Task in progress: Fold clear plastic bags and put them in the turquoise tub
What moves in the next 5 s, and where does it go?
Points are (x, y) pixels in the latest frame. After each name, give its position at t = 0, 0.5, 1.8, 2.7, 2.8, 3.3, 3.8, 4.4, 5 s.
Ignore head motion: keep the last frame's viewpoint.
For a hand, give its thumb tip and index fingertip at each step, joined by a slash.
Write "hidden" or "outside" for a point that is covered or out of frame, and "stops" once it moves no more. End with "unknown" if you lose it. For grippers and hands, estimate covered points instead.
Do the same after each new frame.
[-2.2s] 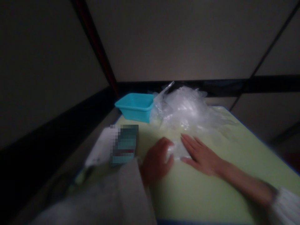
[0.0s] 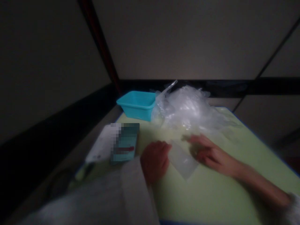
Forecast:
small folded clear plastic bag: (183, 159) (181, 160) (181, 158) (181, 157) (182, 157) (182, 157) (182, 149) stops
left hand: (165, 154)/(172, 148) (164, 153)/(172, 145) (190, 204)/(196, 169) (177, 170)/(178, 170) (178, 173)/(177, 171) (176, 166)/(177, 169) (172, 157)/(170, 163) (175, 152)/(174, 142) (171, 154)/(171, 140)
right hand: (198, 159)/(199, 166) (201, 165)/(197, 171) (198, 169)/(198, 171) (198, 170)/(204, 175) (197, 172)/(200, 175) (196, 173)/(193, 170) (190, 154)/(196, 160) (188, 148)/(191, 144) (191, 144)/(192, 143)

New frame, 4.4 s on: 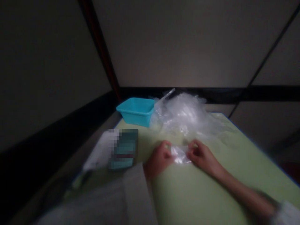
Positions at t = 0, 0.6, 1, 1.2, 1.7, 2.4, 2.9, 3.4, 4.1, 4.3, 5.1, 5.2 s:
left hand: (173, 158)/(172, 148) (169, 160)/(170, 146) (174, 167)/(176, 158) (180, 180)/(179, 158) (187, 199)/(179, 162) (184, 192)/(179, 162) (177, 193)/(178, 163) (173, 175)/(173, 154) (182, 197)/(185, 164) (182, 197)/(185, 164) (181, 196)/(182, 154) (179, 194)/(181, 152)
right hand: (187, 154)/(190, 150) (189, 149)/(190, 149) (184, 168)/(179, 149) (180, 180)/(176, 150) unknown

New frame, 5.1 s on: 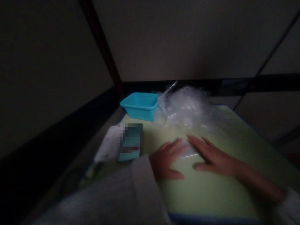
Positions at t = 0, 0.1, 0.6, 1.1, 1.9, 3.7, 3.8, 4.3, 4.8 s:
small folded clear plastic bag: (187, 149) (188, 148) (185, 147) (185, 144) (187, 144) (175, 122) (183, 113) (185, 118) (182, 114)
turquoise plastic tub: (141, 106) (141, 106) (141, 106) (141, 106) (141, 106) (136, 98) (144, 93) (186, 115) (191, 119)
left hand: (186, 184)/(187, 146) (185, 182)/(186, 144) (179, 167)/(182, 141) (175, 153)/(177, 139) (178, 151)/(175, 134) (145, 107)/(146, 106) (149, 109)/(149, 110) (176, 135)/(177, 129) (182, 141)/(183, 133)
right hand: (197, 168)/(191, 139) (198, 166)/(191, 138) (196, 151)/(190, 146) (196, 145)/(196, 148) (192, 144)/(191, 144) (180, 118)/(186, 122) (191, 108)/(197, 114) (190, 110)/(190, 114) (184, 122)/(174, 118)

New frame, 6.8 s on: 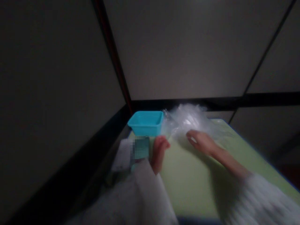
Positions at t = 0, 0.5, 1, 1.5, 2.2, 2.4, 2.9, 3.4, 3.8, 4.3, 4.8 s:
large clear plastic bag: hidden (207, 132) (204, 133) (197, 143) (200, 167) (200, 176) (198, 169) (192, 171) (194, 173) stops
left hand: (167, 141)/(166, 139) (182, 167)/(181, 165) (179, 169)/(179, 168) (171, 162)/(170, 148) (187, 174)/(183, 173) (186, 172)/(182, 166) (178, 162)/(174, 152) (166, 152)/(160, 146) (180, 175)/(187, 170) (178, 170)/(182, 169) (177, 169)/(180, 163)
right hand: (191, 138)/(189, 139) (198, 135)/(198, 127) (199, 140)/(199, 131) (192, 162)/(178, 152) (205, 156)/(194, 138) (203, 160)/(191, 142) (201, 144)/(196, 135) (194, 152)/(194, 154) (191, 156)/(192, 156) (195, 151)/(195, 153) (202, 146)/(204, 149)

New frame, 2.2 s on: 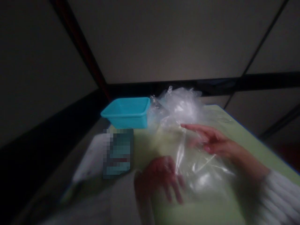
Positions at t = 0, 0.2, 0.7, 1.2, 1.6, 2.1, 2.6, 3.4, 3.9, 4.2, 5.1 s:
large clear plastic bag: (196, 166) (195, 177) (192, 165) (185, 169) (187, 171) (187, 170) (189, 169) (194, 164) (227, 117) (198, 143) (191, 163)
left hand: (179, 178)/(174, 174) (177, 173)/(173, 164) (168, 159)/(163, 147) (153, 147)/(145, 141) (170, 175)/(179, 168) (168, 169)/(172, 166) (167, 167)/(171, 159) (164, 167)/(170, 161) (164, 167)/(171, 161) (161, 163)/(166, 151) (179, 184)/(188, 174)
right hand: (203, 152)/(188, 128) (199, 155)/(184, 134) (195, 135)/(190, 125) (187, 145)/(187, 147) (184, 150)/(185, 150) (188, 143)/(189, 146) (196, 137)/(198, 140) (201, 130)/(202, 130) (254, 108)/(266, 112) (183, 172)/(184, 173) (194, 152)/(201, 162)

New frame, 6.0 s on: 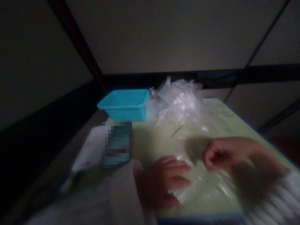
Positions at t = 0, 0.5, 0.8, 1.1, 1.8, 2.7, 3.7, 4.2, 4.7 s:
large clear plastic bag: (199, 170) (199, 176) (198, 177) (196, 175) (198, 171) (200, 171) (199, 174) (199, 175) (195, 169)
left hand: (186, 209)/(196, 189) (187, 222)/(199, 201) (189, 199)/(191, 174) (188, 206)/(190, 168) (182, 197)/(185, 160) (186, 210)/(190, 171) (189, 209)/(192, 169) (187, 202)/(186, 159) (186, 201)/(183, 158)
right hand: (212, 175)/(212, 178) (194, 145)/(184, 134) (186, 146)/(176, 143) (178, 160)/(169, 141) (198, 135)/(198, 135) (218, 147)/(225, 144) (208, 151)/(210, 154) (191, 147)/(179, 134) (190, 149)/(182, 131)

